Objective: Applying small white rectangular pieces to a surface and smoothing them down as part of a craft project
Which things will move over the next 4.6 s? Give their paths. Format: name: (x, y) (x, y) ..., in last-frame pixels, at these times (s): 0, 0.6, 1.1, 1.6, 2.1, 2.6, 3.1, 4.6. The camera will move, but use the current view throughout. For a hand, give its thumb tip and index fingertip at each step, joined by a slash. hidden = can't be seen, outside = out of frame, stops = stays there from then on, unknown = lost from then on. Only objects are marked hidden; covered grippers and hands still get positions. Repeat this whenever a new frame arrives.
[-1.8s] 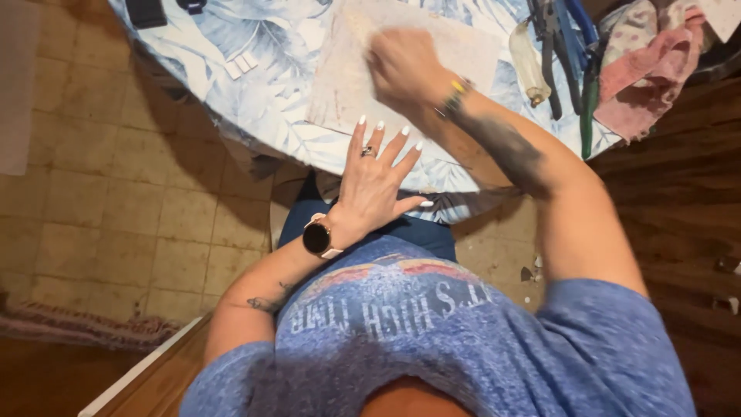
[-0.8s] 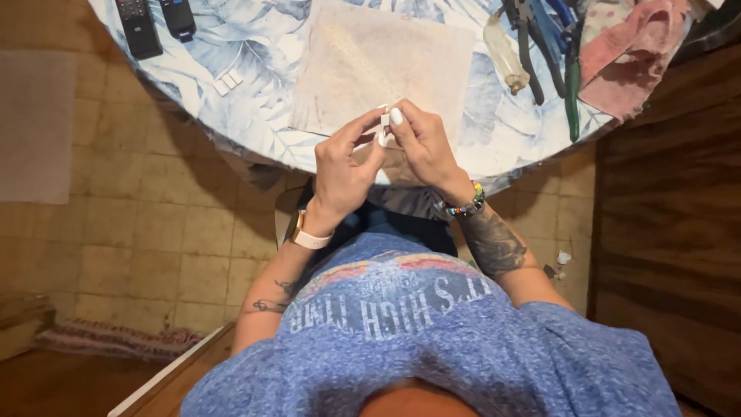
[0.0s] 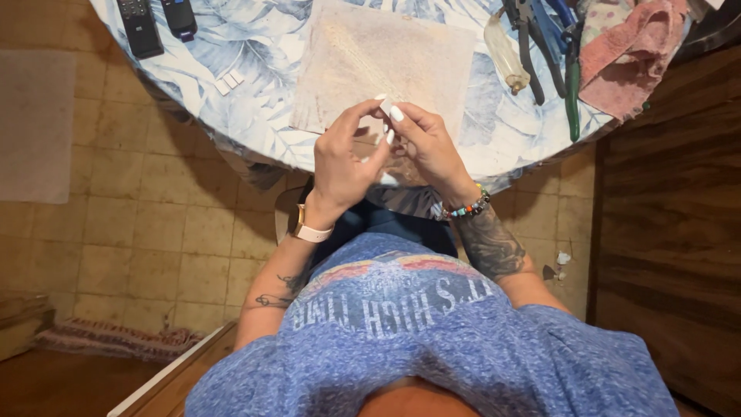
small white rectangular tile: (386, 107) (382, 119) (383, 122) (384, 126) hidden hidden hidden (378, 110)
left hand: (389, 137)/(380, 102) (381, 129)/(385, 106) (382, 129)/(388, 109) (383, 140)/(384, 110) (400, 182)/(396, 142) (408, 184)/(397, 142) (405, 192)/(396, 138) (383, 122)/(387, 95)
right hand: (391, 112)/(378, 108) (381, 127)/(365, 120) (391, 120)/(386, 125) (387, 122)/(384, 133) (422, 127)/(432, 121) (336, 41)/(353, 44) (384, 96)/(395, 91) (385, 103)/(374, 117)

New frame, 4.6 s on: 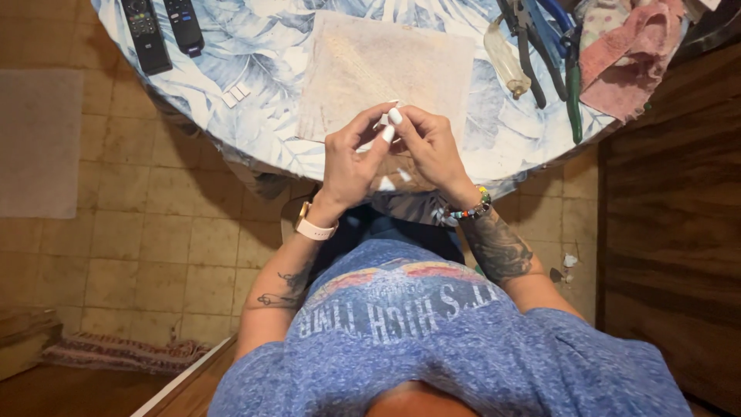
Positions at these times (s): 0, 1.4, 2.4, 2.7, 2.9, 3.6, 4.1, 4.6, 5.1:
small white rectangular tile: (386, 119) (397, 128) hidden hidden hidden (406, 143) (402, 141) (412, 140) (407, 155)
left hand: (391, 130)/(394, 105) (403, 147)/(397, 111) (415, 191)/(401, 143) (413, 193)/(403, 141) (415, 197)/(401, 141) (391, 167)/(407, 126) (386, 163)/(404, 123) (391, 169)/(408, 134) (407, 161)/(413, 134)
right hand: (392, 112)/(381, 126) (402, 124)/(393, 130) (408, 110)/(419, 111) unknown

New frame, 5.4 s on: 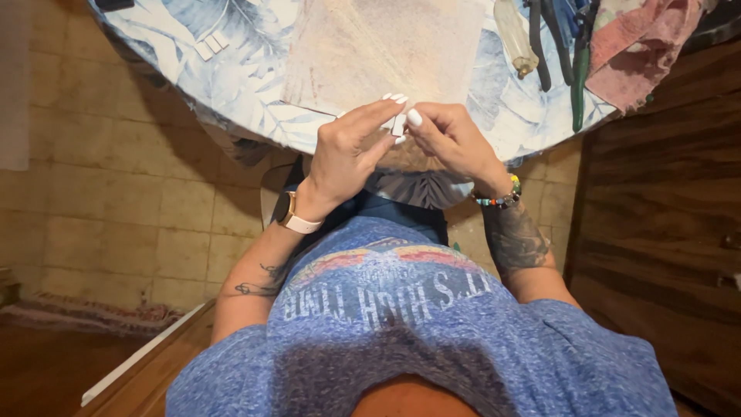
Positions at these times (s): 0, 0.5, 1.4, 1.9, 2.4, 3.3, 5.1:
small white rectangular tile: (398, 124) hidden hidden (388, 110) (381, 108) (203, 65) hidden
left hand: (396, 135)/(404, 106) (403, 154)/(392, 109) (401, 176)/(390, 112) (389, 135)/(386, 82) (386, 123)/(388, 77) (192, 68)/(170, 40) unknown
right hand: (404, 116)/(409, 142) (413, 116)/(414, 119) (422, 109)/(426, 103) (390, 104)/(389, 124) (395, 105)/(385, 126) (372, 75)/(368, 70) (451, 34)/(447, 47)

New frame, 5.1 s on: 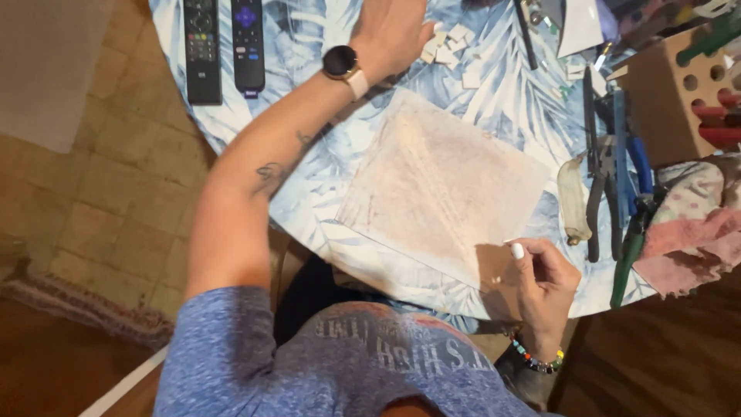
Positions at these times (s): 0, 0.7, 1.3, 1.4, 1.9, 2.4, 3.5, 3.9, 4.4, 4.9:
small white rectangular tile: hidden hidden (458, 261) (447, 276) (449, 293) hidden hidden hidden hidden hidden
right hand: (518, 245)/(510, 248) (513, 285)/(505, 284) (468, 258)/(446, 264) (460, 269)/(441, 273) (456, 289)/(443, 296) (472, 295)/(474, 291) (407, 167)/(416, 163) (479, 275)/(485, 268) (458, 251)/(467, 245) (417, 158)/(424, 155)

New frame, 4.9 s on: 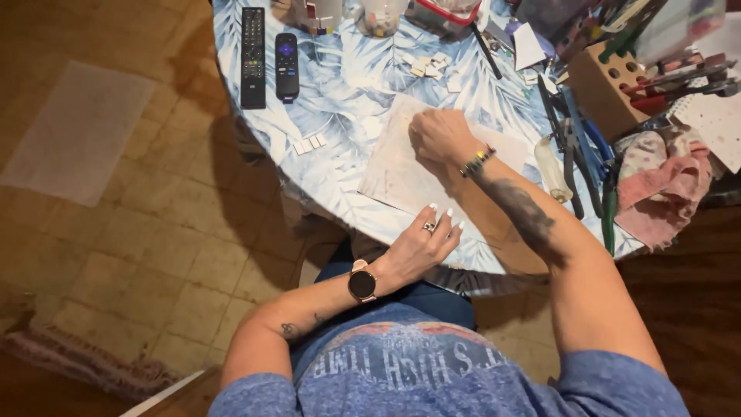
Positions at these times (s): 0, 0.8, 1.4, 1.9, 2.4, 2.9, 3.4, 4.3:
small white rectangular tile: hidden (463, 183) (451, 194) (467, 202) (463, 212) hidden hidden hidden
left hand: (451, 233)/(457, 227) (440, 218)/(462, 171) (429, 210)/(460, 175) (446, 224)/(464, 201) (458, 233)/(467, 212) (455, 244)/(453, 203) (458, 273)/(458, 226) (451, 277)/(455, 224)
right hand: (422, 138)/(427, 136) (461, 200)/(455, 207) (456, 195)/(445, 207) (478, 189)/(469, 202) (466, 200)/(460, 217) (467, 214)/(471, 221) (453, 188)/(458, 184) (422, 150)/(426, 145)

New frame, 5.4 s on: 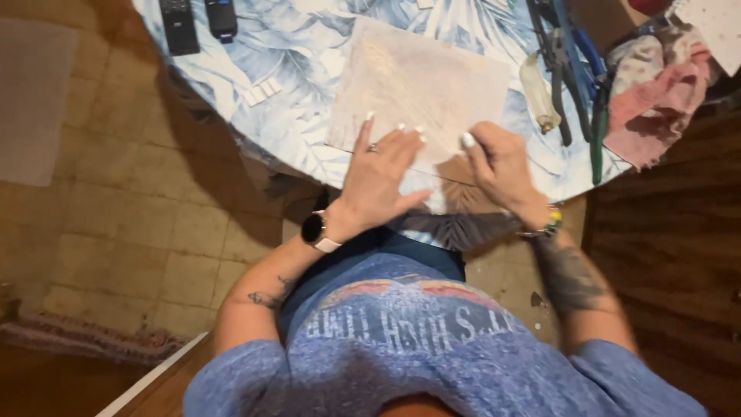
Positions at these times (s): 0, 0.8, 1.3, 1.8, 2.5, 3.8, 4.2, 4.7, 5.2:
small white rectangular tile: hidden (421, 147) hidden hidden (452, 167) (444, 170) hidden hidden hidden
left hand: (430, 195)/(424, 142) (420, 165)/(427, 128) (429, 218)/(432, 162) (424, 218)/(432, 163) (453, 184)/(462, 153) (437, 180)/(445, 166) (430, 210)/(430, 170) (432, 222)/(428, 168) (443, 197)/(441, 158)
right hand: (464, 142)/(468, 149) (425, 138)/(422, 156) (454, 149)/(462, 151) (452, 140)/(466, 144) (452, 164)/(448, 176) (451, 162)/(449, 182) (461, 171)/(467, 169) (388, 74)/(398, 76) (468, 167)/(474, 177)

